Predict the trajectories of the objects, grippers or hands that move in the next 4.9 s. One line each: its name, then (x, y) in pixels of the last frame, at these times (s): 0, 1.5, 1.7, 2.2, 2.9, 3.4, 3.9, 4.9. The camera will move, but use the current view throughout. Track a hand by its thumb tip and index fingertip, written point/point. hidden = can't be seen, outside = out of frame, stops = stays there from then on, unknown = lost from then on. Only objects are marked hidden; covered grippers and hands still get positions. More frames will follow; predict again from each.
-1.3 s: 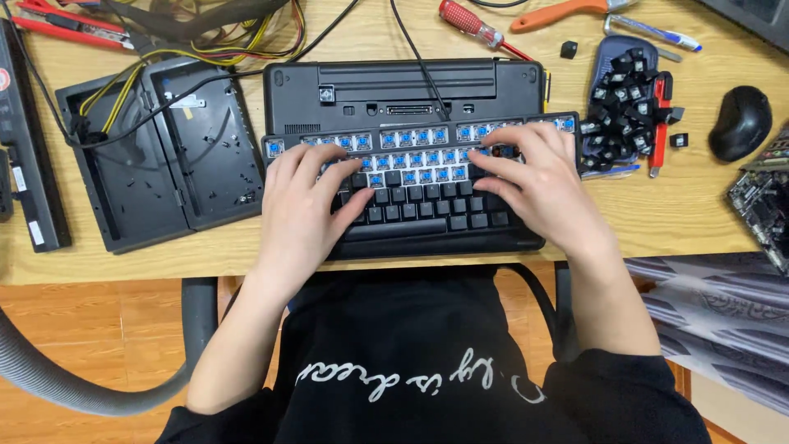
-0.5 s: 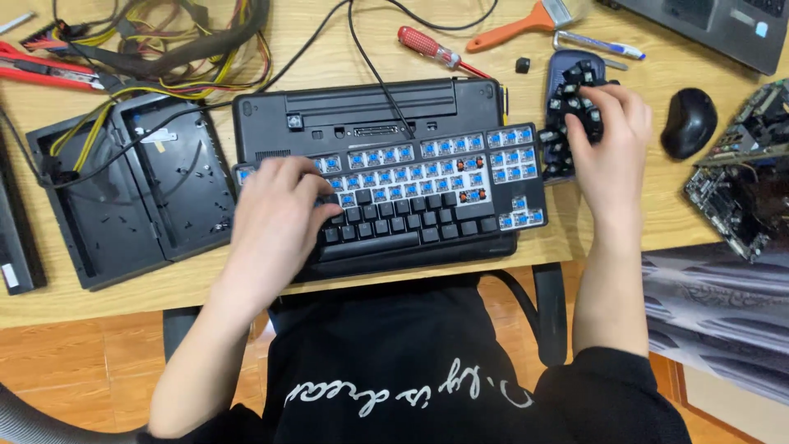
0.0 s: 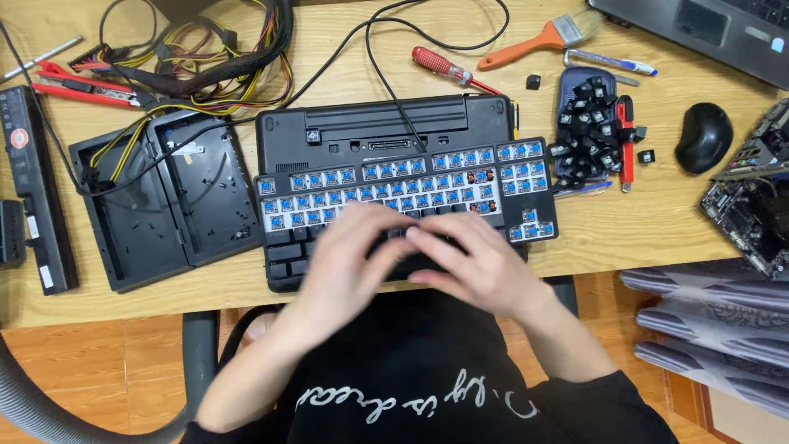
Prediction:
small black keycap: hidden (460, 212) (474, 198) (621, 140) hidden hidden hidden hidden
left hand: (408, 246)/(398, 225) (379, 210)/(371, 196) (386, 211)/(376, 191) (448, 228)/(455, 188) (436, 240)/(432, 199) (443, 229)/(434, 207) (444, 215)/(434, 197) (362, 232)/(357, 205)
right hand: (424, 266)/(423, 227) (459, 221)/(458, 202) (479, 204)/(479, 187) (595, 162)/(603, 146) (577, 162)/(594, 138) (484, 241)/(477, 215) (488, 235)/(484, 217) (487, 206)/(489, 188)

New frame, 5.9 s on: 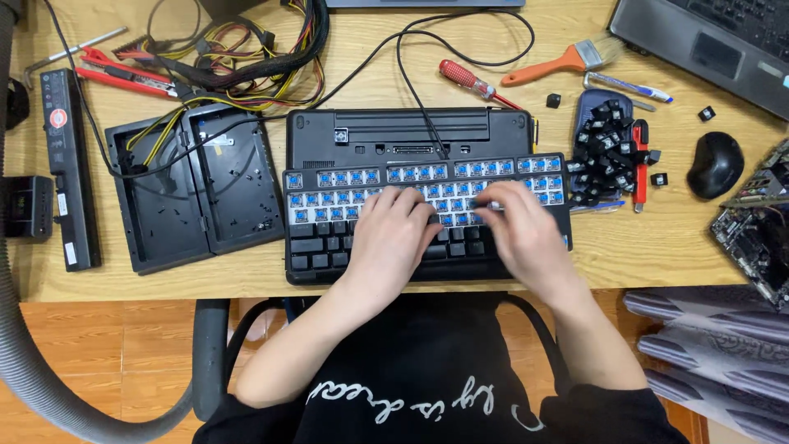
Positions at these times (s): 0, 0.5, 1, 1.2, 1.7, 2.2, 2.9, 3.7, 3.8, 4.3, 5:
left hand: (438, 229)/(431, 213) (410, 240)/(405, 218) (346, 269)/(346, 234) (341, 270)/(339, 237) (329, 266)/(337, 243) (367, 270)/(364, 240) (368, 261)/(360, 244) (372, 267)/(367, 238) (372, 267)/(366, 242) (373, 264)/(363, 241) (375, 258)/(364, 236)
right hand: (485, 211)/(490, 194) (622, 152)/(624, 143) (459, 262)/(459, 232) (434, 264)/(434, 230) (433, 259)/(428, 237) (434, 269)/(432, 236) (432, 263)/(436, 240) (431, 263)/(433, 243) (432, 262)/(434, 242) (431, 259)/(431, 237) (428, 259)/(427, 236)

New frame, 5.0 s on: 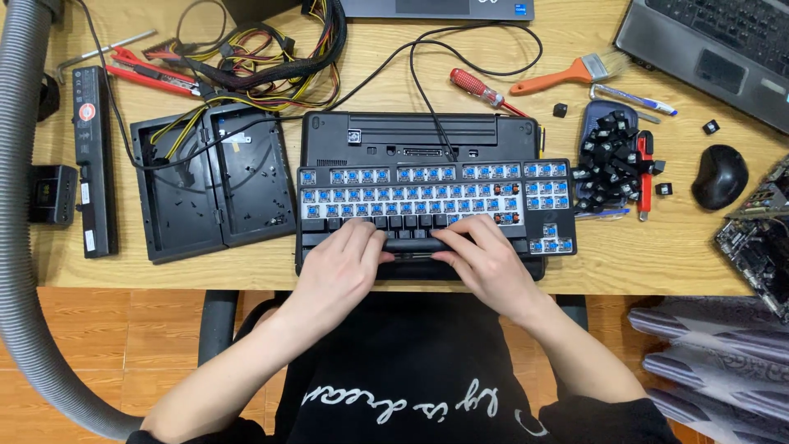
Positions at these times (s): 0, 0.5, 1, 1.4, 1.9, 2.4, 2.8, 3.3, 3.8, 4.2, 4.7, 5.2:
long black spacebar keycap: (412, 245) (421, 227) (644, 138) (638, 152) stops
small black keycap: hidden hidden hidden hidden hidden (364, 216) (372, 214) (337, 166) (303, 121) (237, 134) (215, 144) (270, 142)
small black keycap: hidden hidden hidden hidden hidden (439, 215) (448, 208) (632, 124) hidden hidden hidden hidden
left hand: (386, 254)/(376, 231) (377, 222)/(382, 201) (373, 267)/(376, 246) (378, 259)/(380, 234) (374, 232)/(370, 207) (370, 226)/(364, 215) (371, 226)/(366, 207) (372, 222)/(367, 199) (307, 137)/(301, 118) (331, 172)/(331, 150) (231, 158)/(227, 143) (277, 152)/(270, 141)
right hand: (438, 257)/(437, 233) (477, 226)/(464, 216) (678, 169)/(676, 157) (527, 224)/(527, 210) (445, 229)/(440, 207) (441, 224)/(442, 206) (455, 215)/(455, 200) (626, 134)/(632, 121) (545, 168)/(548, 152) (540, 184)/(541, 162) (535, 184)/(538, 166) (387, 153)/(374, 132)

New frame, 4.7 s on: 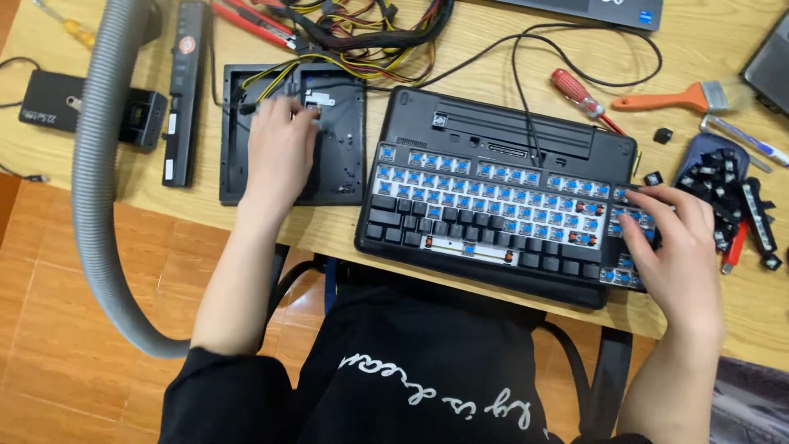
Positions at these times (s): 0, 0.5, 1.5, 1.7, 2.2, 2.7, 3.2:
small black keycap: (308, 113) (368, 126) hidden hidden hidden hidden hidden
small black keycap: hidden hidden hidden hidden (507, 253) (508, 250) (532, 245)
left hand: (316, 128)/(316, 113) (367, 134)/(363, 122) (475, 262)/(489, 222) (438, 253)/(449, 217) (399, 259)/(403, 227) (446, 253)/(447, 218) (443, 245)/(440, 225)
right hand: (622, 221)/(631, 203) (476, 158)/(468, 133) (745, 163)/(741, 170) (742, 177)/(750, 170) (514, 276)/(521, 245) (514, 266)/(522, 242) (533, 257)/(542, 237)

